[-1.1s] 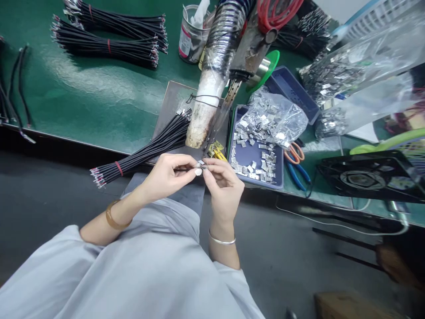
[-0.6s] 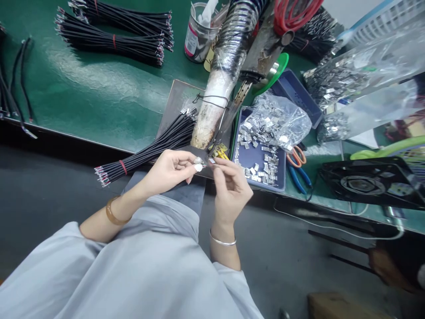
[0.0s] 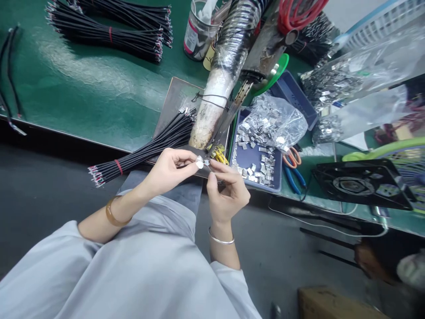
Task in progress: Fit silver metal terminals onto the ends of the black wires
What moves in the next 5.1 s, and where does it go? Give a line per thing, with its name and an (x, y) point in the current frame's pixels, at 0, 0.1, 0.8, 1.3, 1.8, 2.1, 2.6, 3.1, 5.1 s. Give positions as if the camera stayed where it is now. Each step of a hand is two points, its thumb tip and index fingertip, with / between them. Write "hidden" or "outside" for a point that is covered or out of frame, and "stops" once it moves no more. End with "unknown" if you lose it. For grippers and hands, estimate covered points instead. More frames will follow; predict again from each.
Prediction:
black wire: (187, 163) (187, 162) (189, 161) (189, 162) (189, 165) (192, 173) (189, 165) (189, 160) (189, 181)
silver metal terminal: (206, 163) (206, 162) (209, 160) (208, 161) (208, 163) (210, 171) (211, 167) (208, 159) (206, 178)
left hand: (204, 167)/(202, 172) (204, 166)/(203, 173) (205, 163)/(207, 166) (205, 163)/(207, 168) (203, 165)/(206, 172) (201, 173)/(205, 177) (204, 170)/(206, 174) (203, 162)/(207, 166) (199, 182)/(200, 190)
right hand: (210, 172)/(210, 175) (207, 173)/(207, 177) (209, 167)/(208, 172) (210, 166)/(210, 171) (208, 170)/(210, 174) (216, 163)/(219, 170) (238, 175)/(242, 168) (209, 164)/(209, 168) unknown

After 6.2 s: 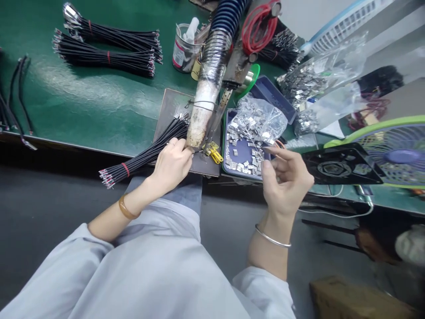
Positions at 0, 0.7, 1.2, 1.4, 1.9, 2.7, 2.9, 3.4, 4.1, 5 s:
black wire: hidden (190, 175) (188, 166) (187, 166) (189, 169) (184, 163) (185, 162) (187, 160) stops
silver metal terminal: hidden hidden (206, 163) (203, 161) (202, 162) (197, 159) (203, 160) (205, 157) stops
thin silver solder wire: (256, 144) (234, 140) (218, 136) (214, 142) (214, 145) (214, 149) (215, 145) hidden hidden hidden
left hand: (188, 154)/(189, 158) (202, 178)/(197, 185) (212, 169)/(200, 169) (207, 169)/(200, 170) (202, 168)/(200, 173) (204, 165)/(200, 167) (207, 162)/(201, 168) (207, 160)/(203, 165) (204, 160)/(204, 163) (202, 158)/(202, 163)
right hand: (260, 159)/(259, 153) (237, 149)/(234, 150) (208, 167)/(206, 170) (204, 166)/(203, 167) (202, 167)/(202, 170) (213, 167)/(212, 168) (205, 169)/(206, 172) (205, 167)/(206, 169) (207, 165)/(207, 169) (207, 161)/(206, 165)

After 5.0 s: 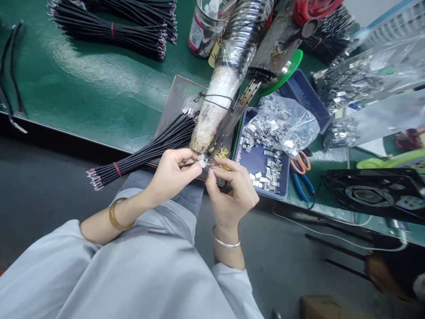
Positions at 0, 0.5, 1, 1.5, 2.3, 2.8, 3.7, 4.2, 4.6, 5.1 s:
black wire: (189, 163) (189, 165) (188, 165) (188, 166) (189, 175) (183, 172) (184, 167) (184, 167) (188, 179) hidden
silver metal terminal: (209, 162) (209, 164) (208, 164) (209, 165) (212, 178) (209, 172) (208, 161) (208, 163) (209, 184) hidden
thin silver solder wire: hidden (225, 149) (225, 150) hidden hidden hidden hidden (225, 149) (269, 178) (268, 160)
left hand: (204, 165)/(205, 171) (206, 167)/(207, 171) (207, 168)/(207, 173) (206, 169)/(205, 173) (206, 180)/(203, 181) (201, 172)/(200, 182) (203, 165)/(203, 173) (201, 166)/(199, 174) (200, 181)/(200, 188) (173, 144)/(174, 133)
right hand: (211, 168)/(209, 174) (211, 170)/(211, 177) (210, 172)/(209, 181) (209, 168)/(208, 173) (216, 177)/(216, 181) (234, 182)/(239, 176) (208, 167)/(207, 172) (208, 170)/(209, 178) (247, 198)/(236, 194) (266, 159)/(273, 167)

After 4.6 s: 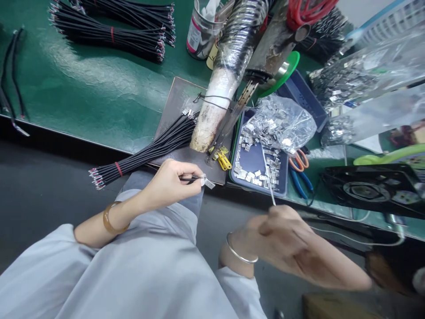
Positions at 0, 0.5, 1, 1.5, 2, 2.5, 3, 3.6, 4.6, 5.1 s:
black wire: hidden hidden hidden (197, 172) (187, 172) (189, 175) (192, 177) (194, 176) (188, 165) (188, 162)
thin silver solder wire: (268, 175) (266, 159) (264, 144) (263, 130) (222, 152) hidden hidden hidden (224, 151) hidden
left hand: (200, 180)/(201, 187) (174, 144)/(174, 133) (183, 140)/(183, 143) (196, 170)/(191, 170) (203, 175)/(203, 180) (203, 178)/(203, 181) (198, 178)/(204, 179) (199, 174)/(202, 180) (205, 168)/(201, 174) (203, 165)/(203, 171)
right hand: (247, 196)/(236, 192) (265, 157)/(272, 165) (259, 155)/(254, 155) (266, 159)/(266, 168) (213, 175)/(208, 177) (207, 176)/(204, 178) (207, 178)/(204, 178) (209, 176)/(206, 178) (208, 176)/(209, 178) (209, 172)/(209, 176)

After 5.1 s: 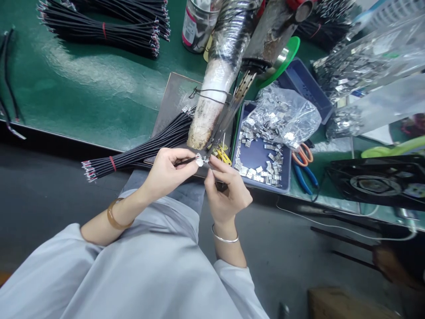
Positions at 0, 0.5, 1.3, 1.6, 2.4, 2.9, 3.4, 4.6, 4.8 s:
black wire: (186, 160) (186, 160) (186, 163) (186, 168) (187, 165) (186, 169) (184, 174) (188, 169) (186, 164)
silver metal terminal: (206, 159) (206, 158) (207, 162) (208, 166) (209, 162) (208, 166) (206, 173) (209, 164) (208, 161)
thin silver solder wire: hidden hidden (225, 145) hidden hidden (220, 148) (219, 153) (223, 146) (223, 144)
left hand: (201, 163)/(201, 169) (204, 163)/(205, 167) (201, 166)/(206, 168) (200, 169)/(205, 173) (200, 165)/(207, 171) (199, 170)/(204, 176) (196, 175)/(200, 181) (197, 168)/(203, 171) (197, 164)/(204, 168)
right hand: (208, 170)/(207, 174) (208, 167)/(207, 170) (207, 169)/(206, 174) (242, 179)/(250, 172) (207, 168)/(208, 174) (209, 169)/(210, 175) (211, 172)/(207, 175) (207, 169)/(207, 170) (207, 165)/(208, 169)

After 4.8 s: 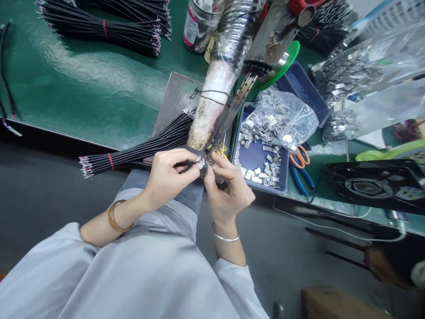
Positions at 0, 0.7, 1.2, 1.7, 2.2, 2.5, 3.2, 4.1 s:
black wire: (186, 164) (186, 165) (182, 188) (173, 158) (191, 182) (177, 169) (183, 168) (184, 172)
silver metal terminal: (208, 161) (207, 164) (204, 185) (189, 158) hidden hidden hidden hidden
thin silver solder wire: (223, 144) hidden hidden hidden hidden hidden hidden (215, 156)
left hand: (197, 164)/(204, 168) (197, 167)/(201, 171) (196, 184)/(197, 189) (188, 171)/(187, 165) (201, 188)/(199, 192) (203, 183)/(192, 175) (204, 179)/(197, 172) (203, 175)/(199, 176)
right hand: (207, 166)/(208, 170) (206, 169)/(206, 172) (259, 183)/(271, 178) unknown

